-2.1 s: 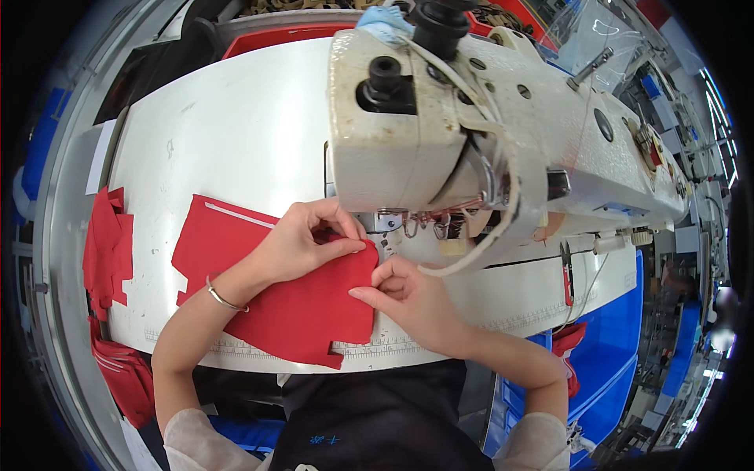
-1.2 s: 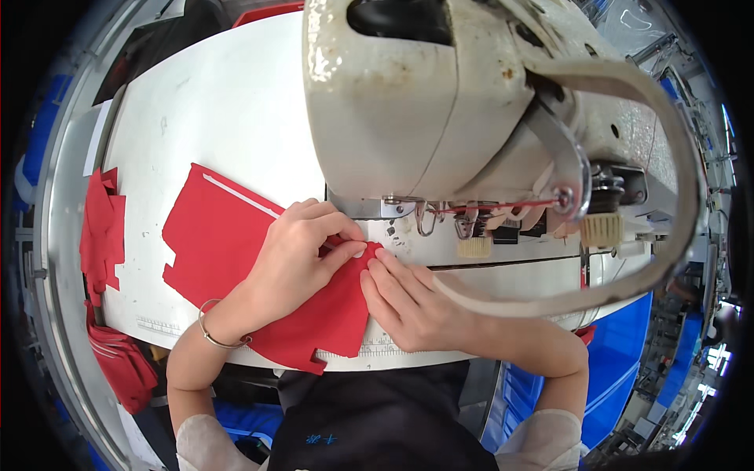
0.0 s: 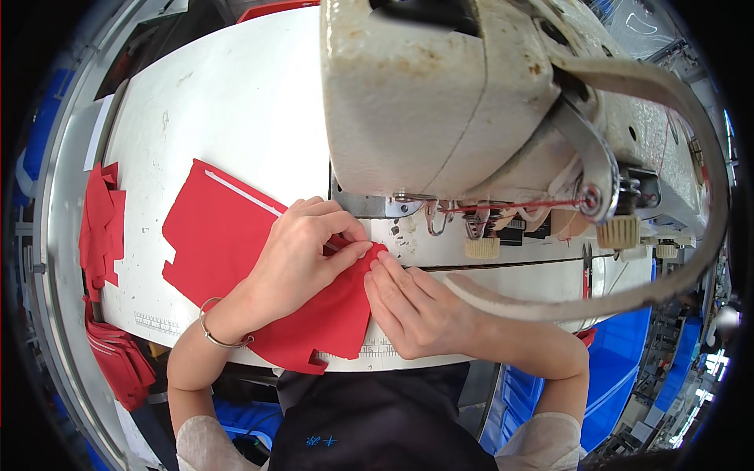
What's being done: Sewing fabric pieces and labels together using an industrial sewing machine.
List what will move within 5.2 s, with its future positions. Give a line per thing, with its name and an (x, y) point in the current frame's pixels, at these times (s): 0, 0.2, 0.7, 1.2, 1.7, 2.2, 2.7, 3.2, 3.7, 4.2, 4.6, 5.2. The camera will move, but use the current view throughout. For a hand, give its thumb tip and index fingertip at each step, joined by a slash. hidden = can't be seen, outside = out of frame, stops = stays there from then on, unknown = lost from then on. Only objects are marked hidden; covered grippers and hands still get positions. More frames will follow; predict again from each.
red fabric panel with white stripe: (271, 268) (271, 268) (280, 246) (285, 236) (286, 236) (282, 237) (281, 242) (282, 242) (281, 230) (285, 213) (278, 210) (278, 211)
left hand: (360, 246)/(354, 244) (361, 244)/(355, 242) (373, 210)/(372, 195) unknown
right hand: (392, 301)/(382, 280) (392, 300)/(383, 278) (411, 263)/(394, 241) (400, 257)/(376, 227) (405, 252)/(384, 220) (406, 254)/(380, 234) (407, 291)/(404, 281) (398, 289)/(403, 277) (400, 265)/(378, 243) (415, 241)/(387, 220) (416, 257)/(397, 233) (421, 264)/(397, 242)

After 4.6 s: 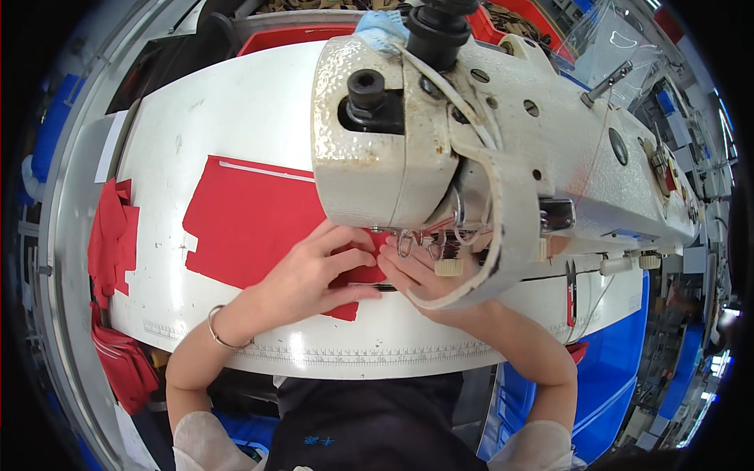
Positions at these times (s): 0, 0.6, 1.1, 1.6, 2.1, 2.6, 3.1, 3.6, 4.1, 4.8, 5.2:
black care label with white text: hidden hidden hidden hidden (522, 226) (518, 235) (520, 235) (373, 344) (363, 340) stops
left hand: (367, 281)/(368, 261) (358, 282)/(364, 266) (320, 189)/(335, 172) (355, 331)/(368, 322) (387, 359)/(399, 352) (390, 362)/(402, 357) (397, 365)/(408, 357) (380, 323)/(399, 323) (369, 331)/(390, 326) (371, 335)/(386, 336) (371, 336)/(387, 338)
right hand: (405, 277)/(387, 255) (410, 283)/(387, 263) (404, 299)/(392, 276) (521, 257)/(515, 242) (526, 249)/(525, 242) (523, 242)/(527, 238) (517, 256)/(522, 247) (503, 255)/(495, 236) (507, 253)/(503, 235) (505, 249)/(503, 238) (497, 245)/(498, 241)

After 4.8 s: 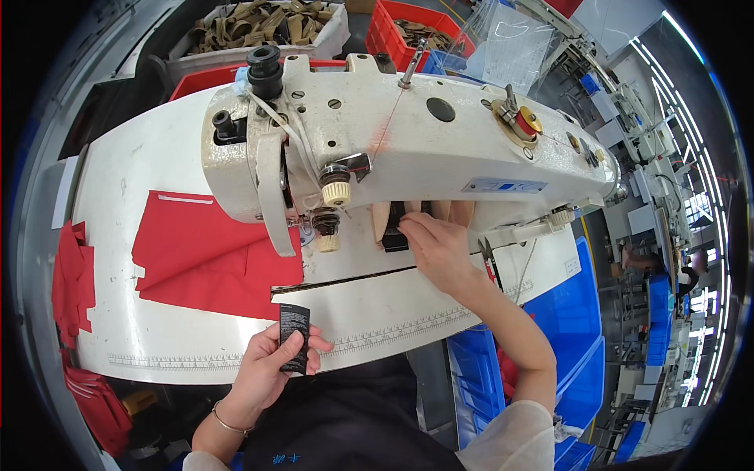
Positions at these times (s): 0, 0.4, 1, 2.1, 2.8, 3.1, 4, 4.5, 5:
black care label with white text: (293, 338) (295, 339) (295, 340) (282, 330) (286, 354) (285, 347) (287, 349) (287, 351) (279, 361)
black barcode label: (395, 228) (396, 229) (396, 229) (393, 229) (286, 350) (289, 343) (290, 344) (290, 346) (281, 359)
left hand: (298, 330)/(313, 331) (298, 332)/(315, 333) (298, 334)/(314, 335) (281, 324)/(305, 325) (286, 345)/(306, 343) (285, 348)/(299, 352) (289, 345)/(300, 352) (288, 346)/(300, 354) (285, 353)/(303, 370)
right hand: (412, 239)/(406, 229) (403, 236)/(403, 233) (400, 233)/(405, 230) (408, 244)/(407, 232) (302, 360)/(280, 319) (301, 370)/(286, 313) (307, 372)/(301, 322) (311, 362)/(299, 324) (332, 368)/(312, 360)

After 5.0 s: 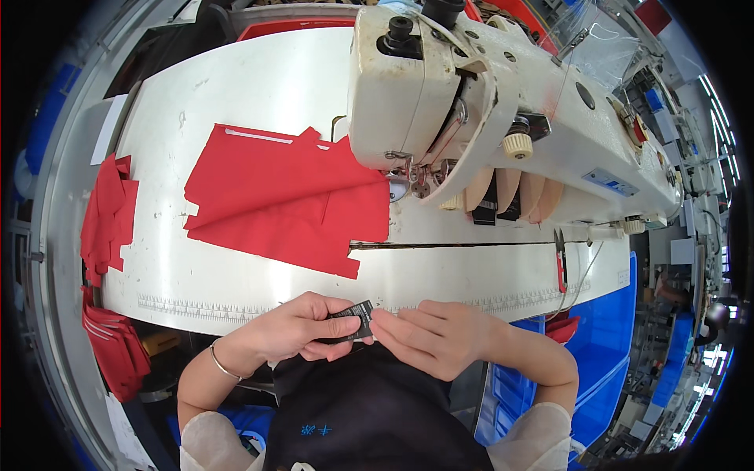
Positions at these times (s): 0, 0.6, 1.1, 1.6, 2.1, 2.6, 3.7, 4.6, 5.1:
red fabric panel with white stripe: (289, 199) (284, 203) (291, 195) (284, 206) (280, 215) (280, 214) (276, 220) (279, 206) (283, 205)
black care label with white text: (346, 323) (378, 239) (358, 199) hidden hidden hidden hidden hidden hidden
black barcode label: (350, 321) (367, 237) (356, 199) hidden hidden hidden hidden hidden hidden
left hand: (356, 315)/(370, 335) (324, 151)/(337, 130) (337, 187)/(355, 169) (338, 211)/(345, 203) (338, 218)/(345, 210) (338, 220)/(347, 211) (340, 244)/(358, 224) (349, 241)/(367, 216) (355, 244)/(371, 225)
right hand: (402, 336)/(385, 326) (425, 266)/(417, 248) (400, 227)/(387, 208) (390, 255)/(375, 241) (393, 263)/(376, 235) (392, 261)/(380, 232) (404, 262)/(397, 248) (404, 242)/(399, 229) (404, 264)/(412, 263)

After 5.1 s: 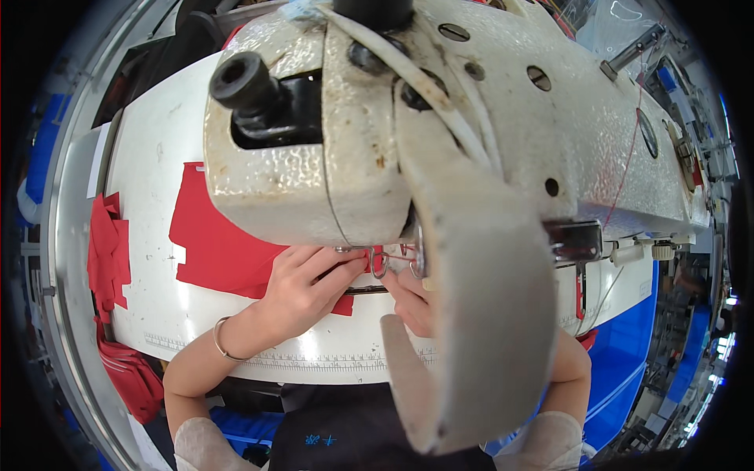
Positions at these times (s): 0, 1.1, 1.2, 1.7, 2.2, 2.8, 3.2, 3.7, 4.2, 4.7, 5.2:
red fabric panel with white stripe: (266, 245) (255, 212) (253, 207) (256, 198) (275, 287) (298, 325) (306, 324) (305, 324) (306, 323) (310, 319) (313, 310)
left hand: (347, 282)/(362, 263) (321, 261)/(348, 242) (324, 241)/(348, 224) (323, 233)/(345, 218) (276, 283)/(242, 255) (347, 247)/(333, 233) (360, 260)/(351, 235) (358, 256)/(346, 234) (359, 256)/(345, 236) (351, 259)/(355, 240) (342, 255)/(347, 241)
right hand: (403, 298)/(411, 299) (411, 272)/(401, 250) (414, 265)/(410, 250) (405, 265)/(414, 261) (369, 371)/(329, 343) (365, 355)/(345, 329) (394, 303)/(370, 281) (397, 304)/(370, 278) (397, 304)/(370, 278) (394, 299)/(373, 277) (394, 286)/(378, 270)

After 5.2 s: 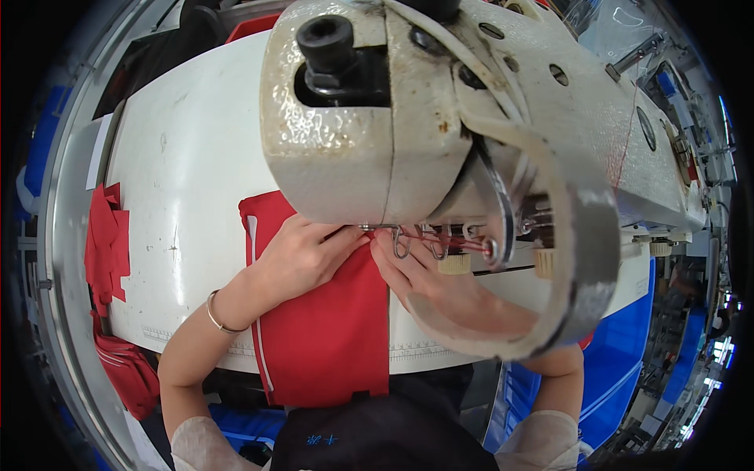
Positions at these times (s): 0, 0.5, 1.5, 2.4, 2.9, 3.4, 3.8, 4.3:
red fabric panel with white stripe: (320, 301) (321, 297) (311, 292) (297, 307) (298, 307) (298, 308) (317, 285) (325, 281)
left hand: (351, 247)/(357, 233) (351, 241)/(358, 229) (347, 405)/(351, 383) (309, 398)/(313, 394) (308, 396)/(310, 393) (314, 406)/(316, 406) (358, 368)/(361, 346) (379, 309)/(382, 266)
right hand: (402, 279)/(386, 263) (400, 280)/(386, 267) (381, 385)/(359, 370) (355, 384)/(325, 376) (354, 388)/(324, 376) (365, 401)/(332, 393) (392, 394)/(383, 379) (408, 394)/(399, 378)

